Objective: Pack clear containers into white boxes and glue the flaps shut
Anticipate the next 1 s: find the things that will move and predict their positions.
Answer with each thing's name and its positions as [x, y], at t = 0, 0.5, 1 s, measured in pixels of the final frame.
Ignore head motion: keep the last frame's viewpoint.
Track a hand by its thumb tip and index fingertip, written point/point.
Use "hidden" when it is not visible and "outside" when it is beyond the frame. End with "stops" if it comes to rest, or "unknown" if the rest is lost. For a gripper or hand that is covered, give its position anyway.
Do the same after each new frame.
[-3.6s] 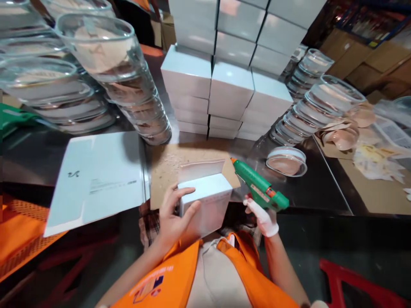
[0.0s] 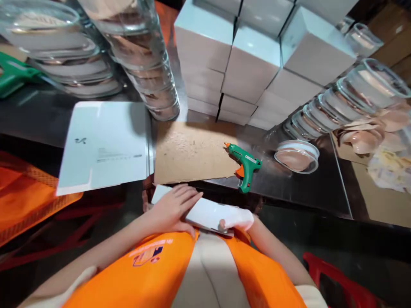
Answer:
white cardboard box: [202, 214] [223, 186] [221, 193]
right hand: [221, 221]/[199, 213] [237, 202]/[243, 175] [246, 189]/[252, 179]

